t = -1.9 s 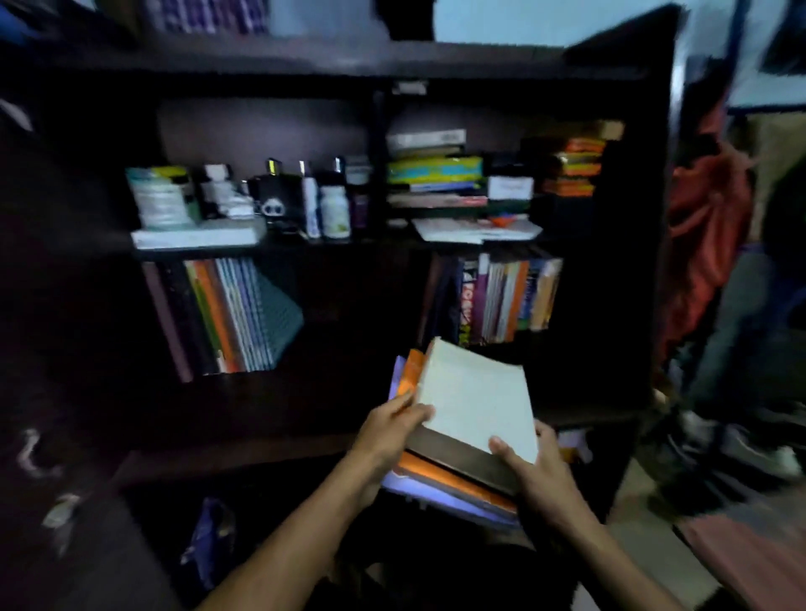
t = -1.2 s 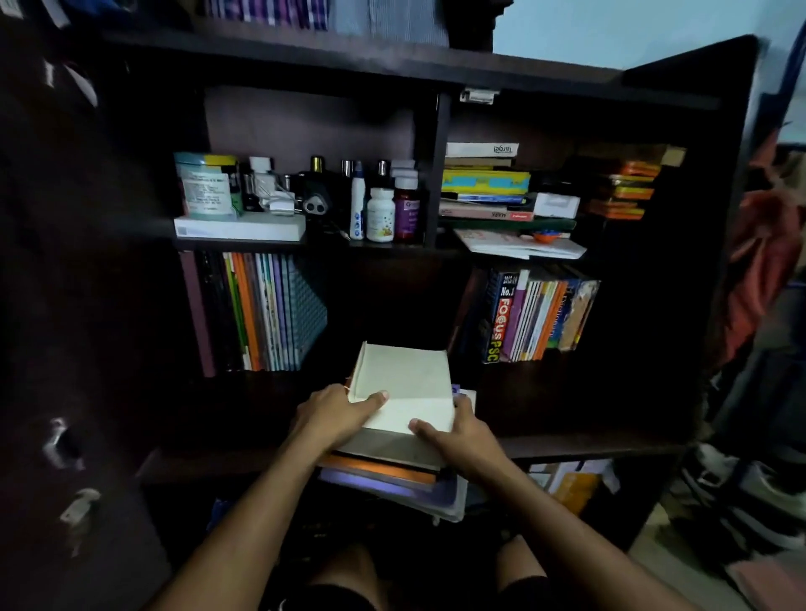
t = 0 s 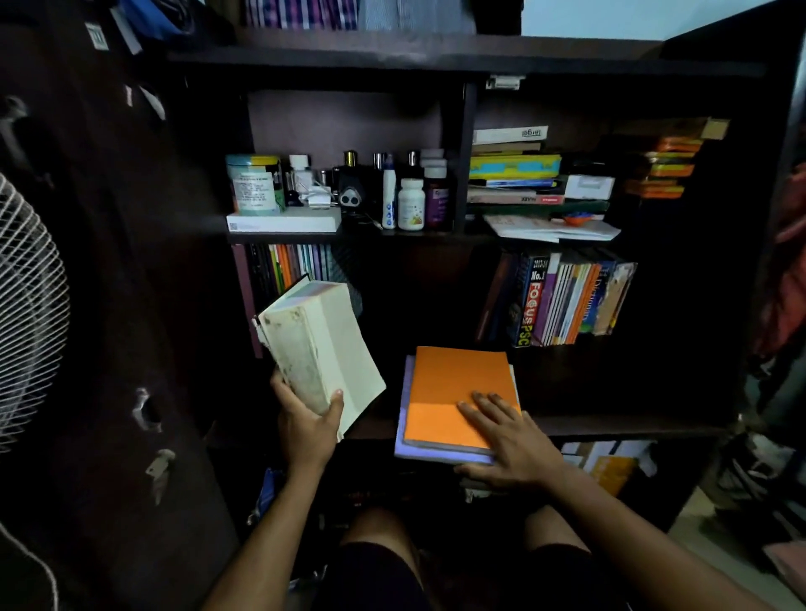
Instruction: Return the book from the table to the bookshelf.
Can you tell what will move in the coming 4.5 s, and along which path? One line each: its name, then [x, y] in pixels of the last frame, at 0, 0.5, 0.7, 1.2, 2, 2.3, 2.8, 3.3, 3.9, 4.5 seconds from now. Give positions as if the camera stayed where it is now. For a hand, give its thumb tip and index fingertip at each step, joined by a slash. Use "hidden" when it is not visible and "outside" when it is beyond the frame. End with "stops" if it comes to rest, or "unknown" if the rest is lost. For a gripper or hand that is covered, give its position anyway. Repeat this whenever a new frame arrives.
thick cream book: [320, 353] [387, 346] [461, 341] [469, 323] [487, 294] [480, 293] [467, 306] stops
orange notebook: [460, 397] [500, 399] [547, 405] [592, 391] [584, 385] [584, 385] [580, 391] [431, 368] [246, 313] [248, 321]
purple checked notebook: [416, 435] [438, 415] [485, 417] [527, 392] [518, 393] [518, 393] [518, 393] [518, 393] [518, 393] hidden
left hand: [339, 393]/[286, 369] [419, 402]/[363, 376] [476, 407]/[430, 370] [468, 380]/[428, 354] [493, 333]/[456, 303] [485, 328]/[447, 306] [499, 372]/[495, 368] [406, 371]/[395, 367] [251, 354]/[229, 338] [252, 353]/[234, 354]
right hand: [459, 463]/[460, 397] [494, 464]/[499, 402] [539, 471]/[546, 406] [521, 453]/[519, 387] [513, 440]/[514, 383] [512, 440]/[514, 381] [511, 444]/[511, 387] [380, 433]/[390, 378] [336, 388]/[343, 362] [292, 331]/[346, 294]

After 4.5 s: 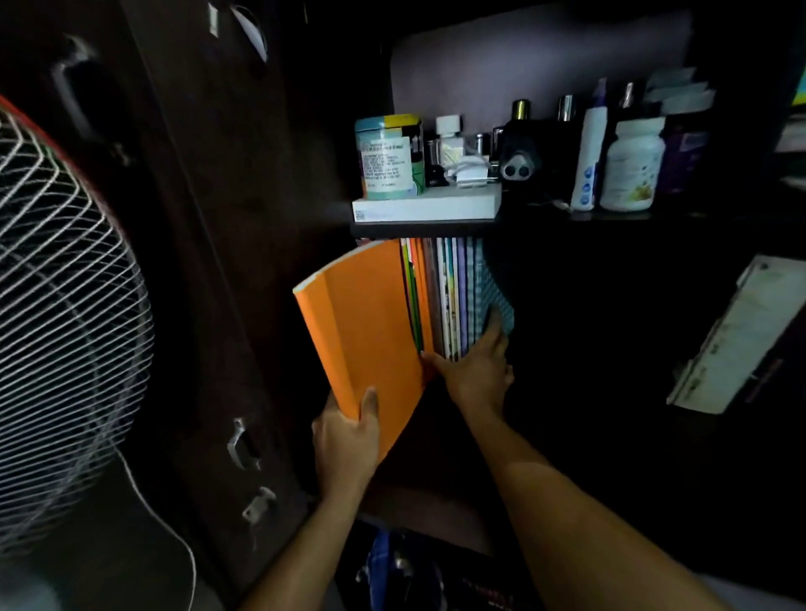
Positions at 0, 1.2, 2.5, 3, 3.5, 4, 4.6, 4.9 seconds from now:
orange notebook: [365, 343] [375, 342] [431, 348] [441, 306] [443, 307] [447, 295] [473, 289] [470, 288]
bunch of teal checked and pastel notebooks: [481, 292] [477, 292] [514, 287] [511, 287] [511, 284] [512, 286] [531, 293] [527, 291]
left hand: [369, 383]/[351, 379] [376, 384]/[360, 371] [426, 392]/[400, 375] [457, 339]/[417, 318] [464, 357]/[429, 318] [467, 323]/[443, 292] [481, 323]/[481, 310] [476, 319]/[466, 303]
right hand: [423, 352]/[499, 307] [435, 340]/[501, 300] [474, 331]/[532, 294] [468, 331]/[527, 296] [465, 325]/[524, 301] [461, 324]/[521, 294] [492, 322]/[536, 293] [478, 327]/[522, 293]

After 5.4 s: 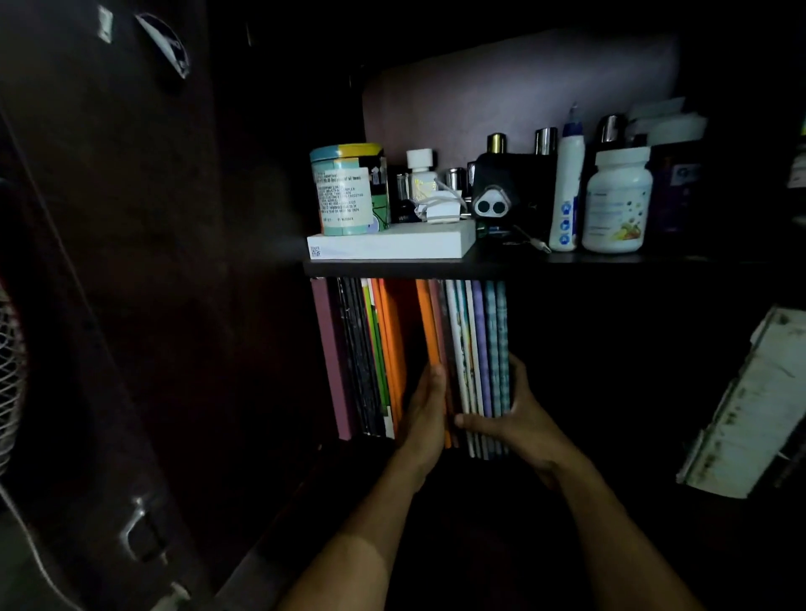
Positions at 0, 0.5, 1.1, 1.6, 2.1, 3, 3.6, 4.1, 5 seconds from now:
orange notebook: [429, 338] [405, 350] [424, 351] stops
purple checked notebook: hidden hidden hidden hidden hidden [296, 527] [437, 557] [554, 455] [525, 362]
Tom and Jerry exercise book: hidden hidden hidden outside [605, 595] [667, 606] stops
bunch of teal checked and pastel notebooks: [491, 350] [469, 357] [496, 393] [496, 393] [496, 393] [478, 367] [541, 360] [586, 366] [541, 366]
left hand: [434, 367]/[430, 354] [431, 389]/[423, 384] outside outside [358, 587]/[333, 528] [382, 496]/[373, 459] [392, 511]/[390, 488] [458, 469]/[452, 472] [491, 419]/[462, 429]
right hand: [451, 429]/[494, 346] [446, 431]/[494, 367] outside outside outside/[651, 583] [468, 426]/[510, 375] [527, 422]/[544, 413] [545, 430]/[564, 427] [494, 485]/[496, 405]

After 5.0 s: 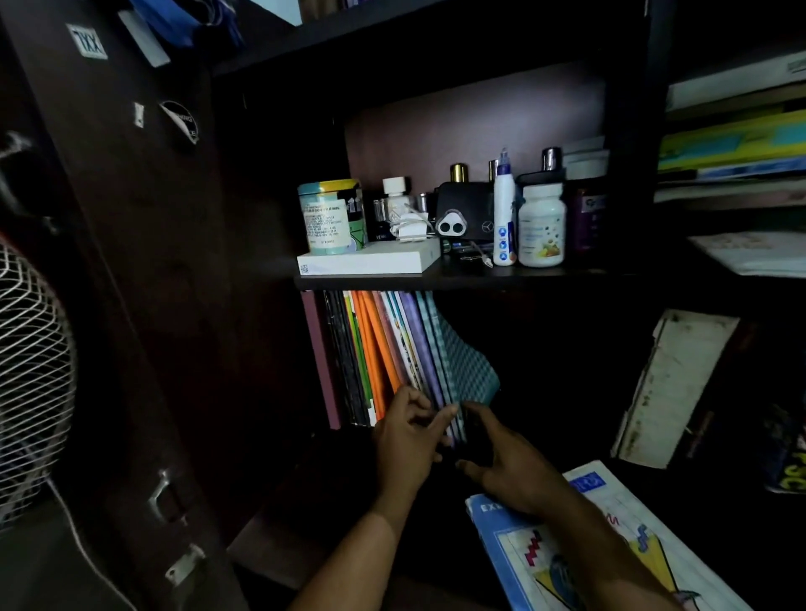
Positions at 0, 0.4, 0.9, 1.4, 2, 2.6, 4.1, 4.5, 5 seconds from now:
purple checked notebook: [427, 353] [421, 365] [421, 365] [421, 365] [421, 365] [421, 365] [439, 354] [514, 346] [500, 345]
Tom and Jerry exercise book: [604, 554] [604, 554] [631, 601] [525, 498] [534, 425] [347, 408] [361, 417] [406, 412] [448, 376]
bunch of teal checked and pastel notebooks: [456, 357] [458, 360] [455, 372] [455, 372] [455, 372] [455, 372] [461, 349] [536, 346] [523, 344]
left hand: [452, 406]/[429, 415] [444, 413]/[449, 411] [515, 515]/[492, 492] [457, 433]/[441, 408] [485, 471]/[486, 455] [345, 469]/[341, 457] [353, 478]/[353, 465] [403, 466]/[396, 475] [481, 427]/[449, 389]
right hand: [455, 461]/[459, 395] [474, 440]/[470, 422] [487, 430]/[495, 441] [552, 429]/[545, 441] [562, 420]/[591, 391] [521, 470]/[541, 415] [453, 405]/[478, 368] [490, 388]/[513, 374] [480, 388]/[506, 371]

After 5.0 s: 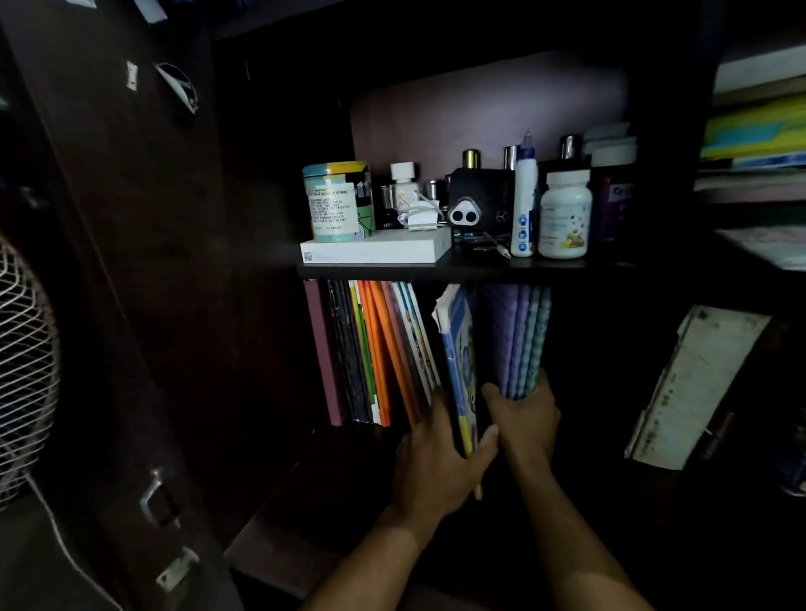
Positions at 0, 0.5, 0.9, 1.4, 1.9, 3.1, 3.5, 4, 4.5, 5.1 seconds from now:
purple checked notebook: [519, 340] [490, 343] [447, 344] [445, 354] stops
Tom and Jerry exercise book: [458, 372] [432, 344] [426, 338] [426, 351] stops
bunch of teal checked and pastel notebooks: [535, 340] [507, 342] [465, 345] [470, 366] stops
left hand: [495, 427]/[460, 385] [454, 385]/[426, 393] [449, 379]/[432, 371] [457, 417]/[443, 404] unknown
right hand: [490, 385]/[516, 368] [467, 390]/[495, 364] [448, 410]/[474, 358] [498, 482]/[521, 428] unknown

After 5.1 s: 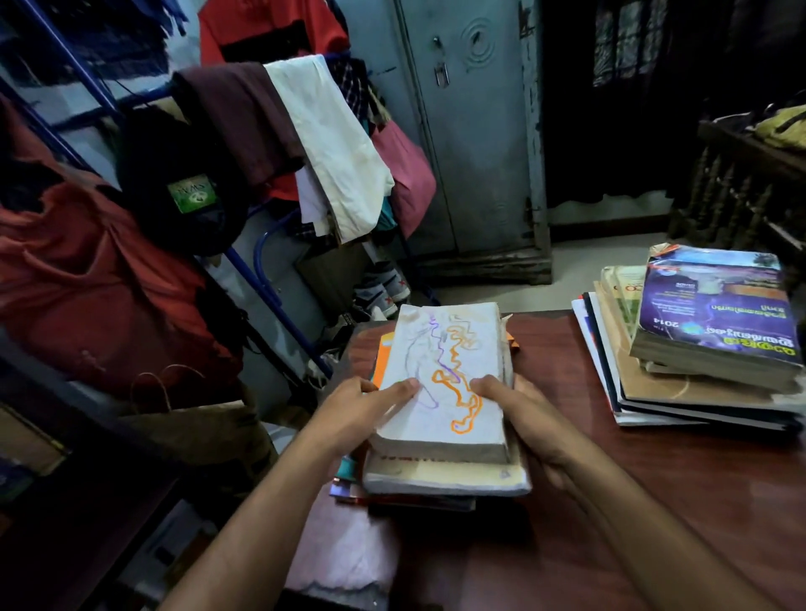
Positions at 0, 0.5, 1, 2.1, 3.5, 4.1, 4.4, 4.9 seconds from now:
thick white book with scribbles: [445, 378] [426, 395] [313, 390] outside outside outside outside outside
mathematics textbook: [446, 476] [443, 497] [333, 507] outside outside stops
orange-covered notebook: [383, 359] [358, 374] [227, 367] hidden hidden hidden hidden hidden
left hand: [419, 380]/[393, 396] [408, 394]/[395, 396] [294, 385]/[296, 378] outside outside outside outside outside
right hand: [465, 383]/[468, 375] [460, 389]/[469, 371] [370, 382]/[384, 361] outside outside outside outside outside

